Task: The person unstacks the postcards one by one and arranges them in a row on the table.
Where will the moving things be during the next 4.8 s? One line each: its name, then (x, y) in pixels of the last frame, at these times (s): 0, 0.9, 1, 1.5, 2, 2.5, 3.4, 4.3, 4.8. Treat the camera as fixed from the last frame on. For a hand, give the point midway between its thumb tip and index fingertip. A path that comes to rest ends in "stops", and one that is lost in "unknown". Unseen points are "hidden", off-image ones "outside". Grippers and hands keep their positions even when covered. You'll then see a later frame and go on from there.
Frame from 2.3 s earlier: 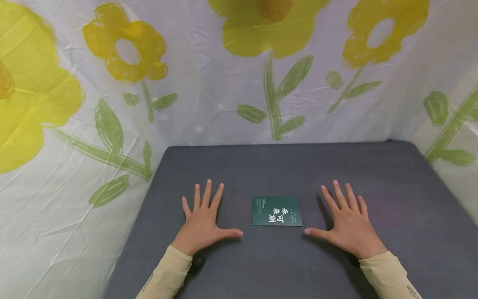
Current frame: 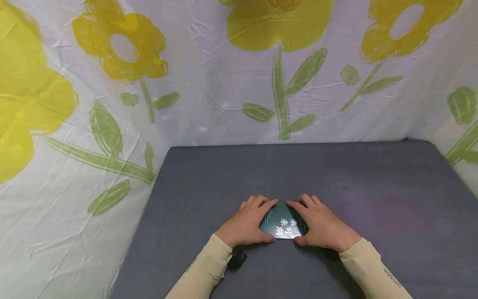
green postcard with large white calligraphy: (283, 222) (243, 199) (234, 197) (206, 185) (203, 184) (204, 186) stops
left hand: (272, 218) (237, 196) (227, 193) (202, 181) (201, 181) (201, 179) (268, 219) stops
right hand: (286, 220) (250, 200) (241, 197) (214, 185) (213, 184) (223, 184) (281, 221) stops

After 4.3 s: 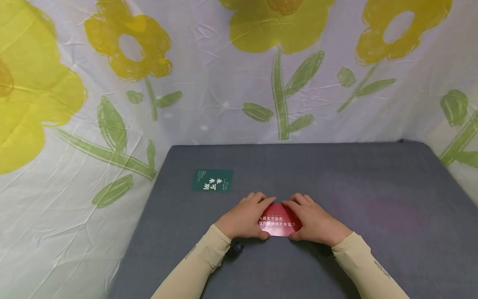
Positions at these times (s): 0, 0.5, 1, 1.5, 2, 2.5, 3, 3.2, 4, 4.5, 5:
red postcard: (279, 220) (279, 220) (279, 220) (278, 221) (270, 211) (251, 188) (249, 181) (249, 181) (254, 177) stops
left hand: (268, 216) (268, 217) (268, 217) (268, 217) (260, 207) (244, 183) (241, 177) (241, 177) (252, 187) (269, 216) (267, 218)
right hand: (281, 219) (281, 219) (281, 219) (281, 220) (273, 210) (257, 189) (254, 183) (254, 183) (265, 185) (281, 218) (283, 221)

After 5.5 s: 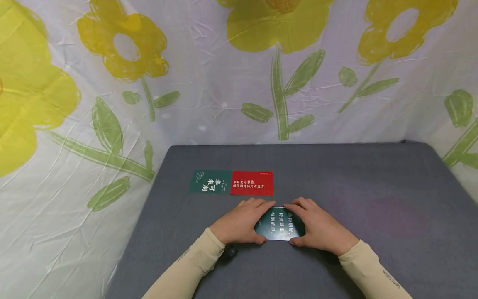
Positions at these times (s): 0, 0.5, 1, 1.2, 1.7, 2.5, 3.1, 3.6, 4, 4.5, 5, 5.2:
green postcard with three text columns: (279, 223) (279, 224) (279, 225) (282, 224) (292, 213) (302, 185) (300, 183) (300, 184) (305, 187) stops
left hand: (266, 221) (266, 221) (267, 220) (267, 220) (274, 209) (285, 183) (284, 181) (283, 181) (283, 183) (271, 214) (267, 222) (267, 222)
right hand: (282, 223) (282, 225) (281, 224) (282, 224) (290, 212) (299, 185) (297, 184) (297, 184) (297, 186) (284, 217) (281, 224) (281, 225)

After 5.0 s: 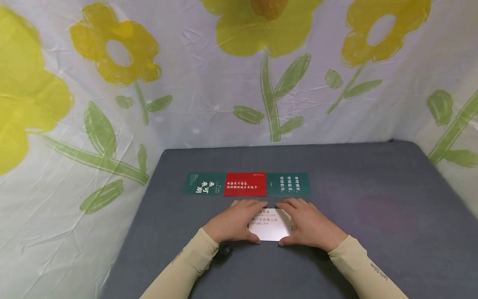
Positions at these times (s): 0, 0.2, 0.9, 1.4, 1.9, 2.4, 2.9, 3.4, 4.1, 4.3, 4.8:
pale pink postcard: (271, 224) (271, 224) (271, 224) (271, 223) (271, 223) (272, 223) (287, 213) (320, 190) (333, 184) stops
left hand: (260, 221) (260, 221) (259, 221) (260, 222) (259, 221) (260, 220) (276, 211) (309, 184) (322, 179) stops
right hand: (273, 223) (273, 224) (274, 223) (275, 223) (275, 224) (276, 224) (292, 215) (325, 191) (336, 184) stops

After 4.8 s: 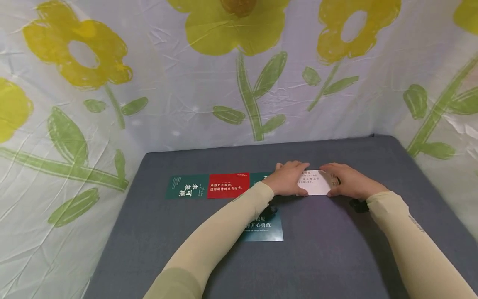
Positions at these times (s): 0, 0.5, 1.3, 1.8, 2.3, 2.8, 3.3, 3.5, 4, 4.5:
teal postcard with two text lines: (261, 225) (261, 225) (252, 226) stops
left hand: (304, 177) (269, 197) (243, 223) stops
right hand: (317, 181) (281, 199) (260, 226) (259, 225) stops

